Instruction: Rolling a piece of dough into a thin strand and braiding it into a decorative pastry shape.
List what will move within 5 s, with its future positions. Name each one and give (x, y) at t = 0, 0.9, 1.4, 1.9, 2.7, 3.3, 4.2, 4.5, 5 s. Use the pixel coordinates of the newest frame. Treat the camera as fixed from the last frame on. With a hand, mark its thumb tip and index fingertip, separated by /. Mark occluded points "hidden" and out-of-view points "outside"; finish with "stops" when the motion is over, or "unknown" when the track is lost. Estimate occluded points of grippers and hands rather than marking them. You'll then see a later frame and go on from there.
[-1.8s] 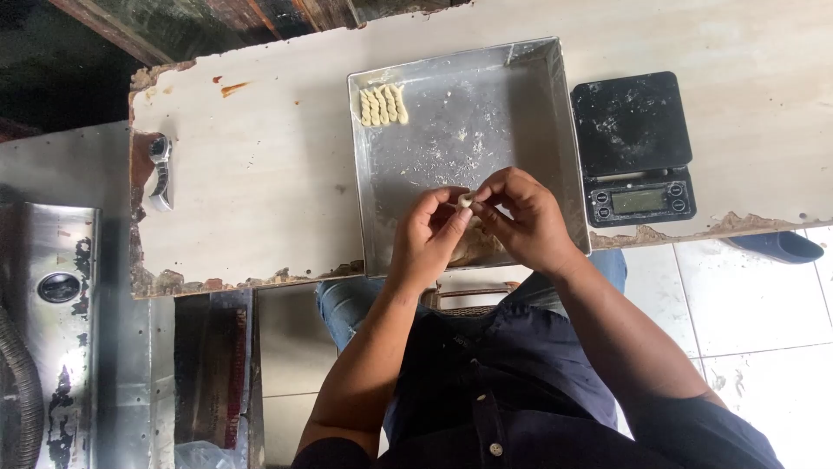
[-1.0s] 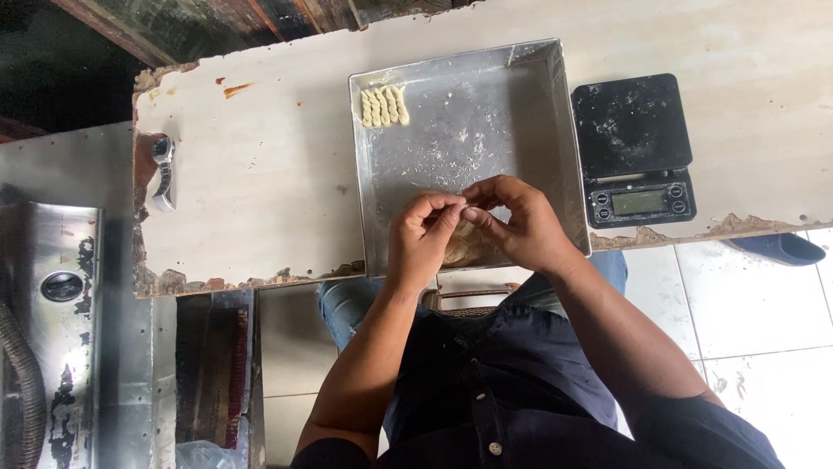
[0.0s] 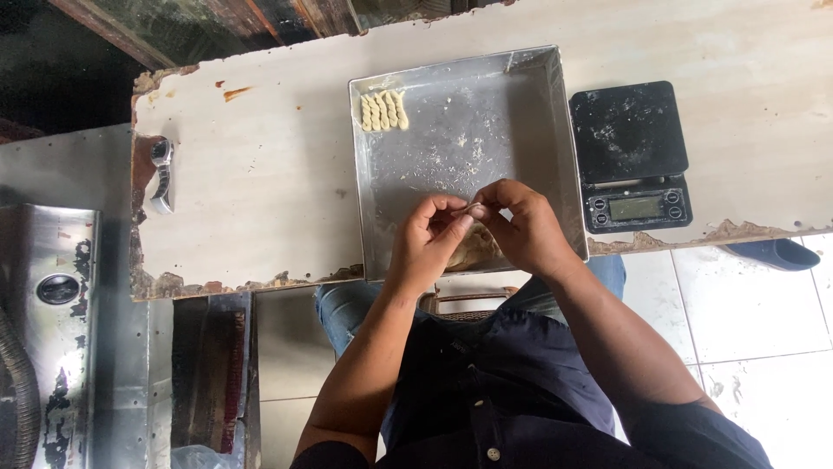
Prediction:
left hand: (470, 217)/(462, 203) (461, 211)/(459, 204) (457, 212)/(455, 199) (460, 211)/(458, 199) (469, 215)/(465, 203) (453, 207)/(450, 195) (473, 224)/(464, 191) (461, 215)/(459, 193) (460, 213)/(461, 201)
right hand: (472, 210)/(476, 206) (470, 207)/(473, 206) (469, 203)/(466, 194) (464, 214)/(467, 194) (478, 216)/(478, 180) (470, 222)/(470, 189) (470, 213)/(477, 208) (473, 201)/(469, 195) (466, 210)/(471, 209)

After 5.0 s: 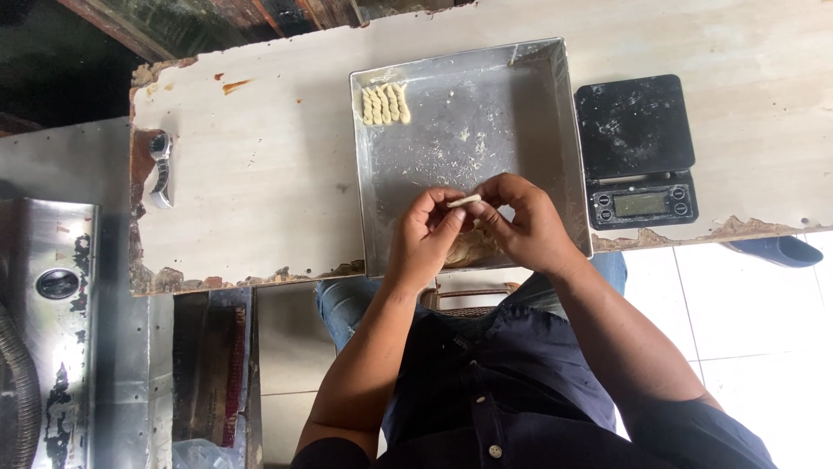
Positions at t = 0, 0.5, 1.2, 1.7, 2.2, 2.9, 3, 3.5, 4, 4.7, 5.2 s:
left hand: (463, 209)/(464, 196) (467, 211)/(464, 198) (462, 208)/(460, 198) (464, 210)/(463, 195) (450, 200)/(446, 193) (469, 206)/(468, 196) (463, 203)/(466, 192) (463, 209)/(462, 197) (463, 209)/(460, 193) (462, 208)/(459, 195) (467, 214)/(462, 200)

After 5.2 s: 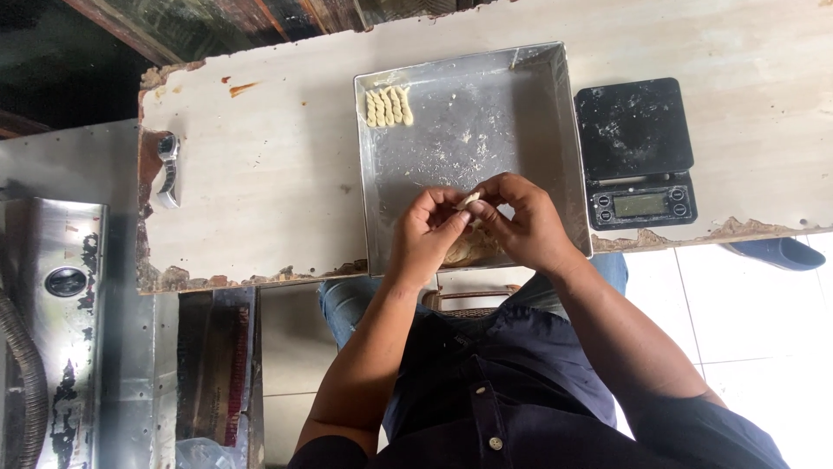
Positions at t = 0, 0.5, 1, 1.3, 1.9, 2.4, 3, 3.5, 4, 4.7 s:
right hand: (471, 205)/(473, 200) (472, 207)/(474, 200) (476, 206)/(476, 198) (476, 196)/(470, 185) (471, 204)/(474, 169) (463, 210)/(469, 197) (477, 213)/(485, 186) (466, 214)/(466, 199) (468, 214)/(465, 196) (472, 204)/(490, 216)

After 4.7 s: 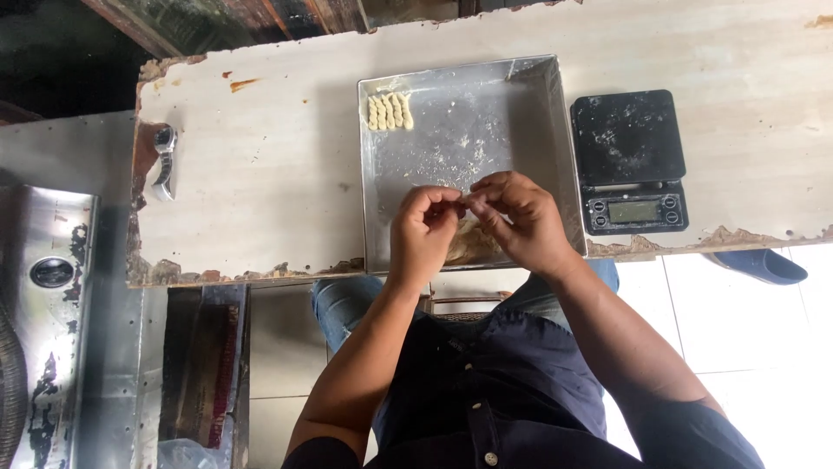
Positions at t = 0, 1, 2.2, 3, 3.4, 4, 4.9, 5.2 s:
small piece of pale dough: (465, 201) (472, 231) (486, 240) (485, 233) (480, 229) (481, 228) hidden hidden
left hand: (453, 207)/(455, 195) (471, 233)/(464, 208) (486, 247)/(484, 234) (482, 249)/(485, 228) (469, 238)/(474, 224) (464, 237)/(468, 230) (442, 191)/(506, 181) (372, 229)/(443, 179)
right hand: (471, 203)/(489, 215) (471, 244)/(474, 236) (491, 252)/(489, 239) (491, 250)/(496, 243) (487, 254)/(485, 244) (482, 250)/(480, 246) (420, 312)/(431, 219) (385, 371)/(373, 243)

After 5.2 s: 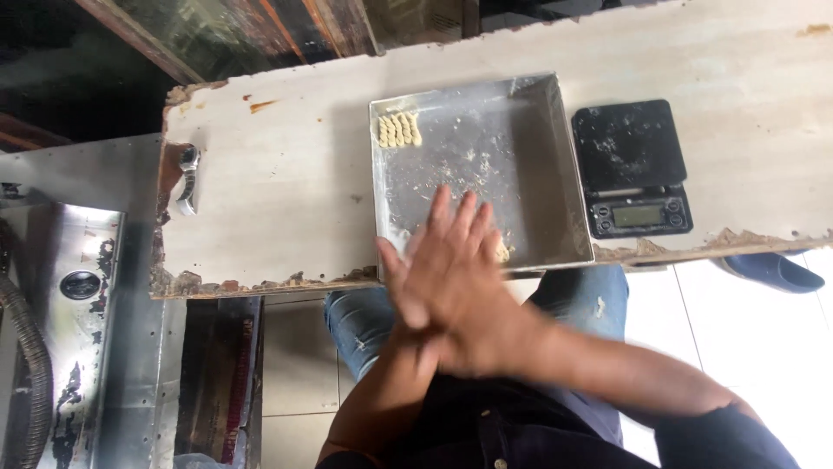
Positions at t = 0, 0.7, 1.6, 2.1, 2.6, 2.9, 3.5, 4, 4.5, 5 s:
left hand: (381, 235)/(446, 186) (392, 265)/(468, 230) (388, 266)/(452, 208) (393, 284)/(437, 219) (394, 305)/(434, 226) (383, 311)/(414, 225) (424, 355)/(433, 245) (438, 401)/(464, 274) (402, 359)/(413, 240) (415, 331)/(448, 237)
right hand: (397, 373)/(382, 247) (437, 319)/(444, 214) (422, 364)/(403, 276) (423, 417)/(400, 290) (453, 459)/(424, 311) (459, 389)/(446, 269) (508, 427)/(479, 261) (518, 399)/(525, 267) (494, 390)/(490, 250) (508, 452)/(478, 323)

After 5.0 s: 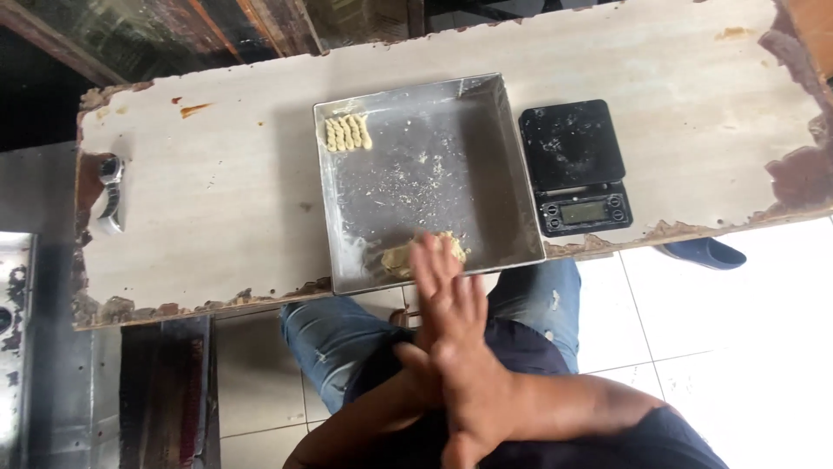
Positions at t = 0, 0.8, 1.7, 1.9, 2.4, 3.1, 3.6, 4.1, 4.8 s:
left hand: (374, 357)/(406, 254) (372, 331)/(401, 245) (370, 365)/(399, 270) (367, 350)/(367, 253) (397, 416)/(395, 279) (414, 390)/(399, 266) (399, 414)/(391, 287) (417, 398)/(410, 280) (399, 381)/(383, 262)
right hand: outside/(436, 355) outside/(410, 352) (441, 368)/(429, 263) outside/(397, 375) (492, 454)/(460, 300) outside/(450, 308) (481, 286)/(466, 243) (487, 392)/(470, 259) (503, 431)/(477, 280)

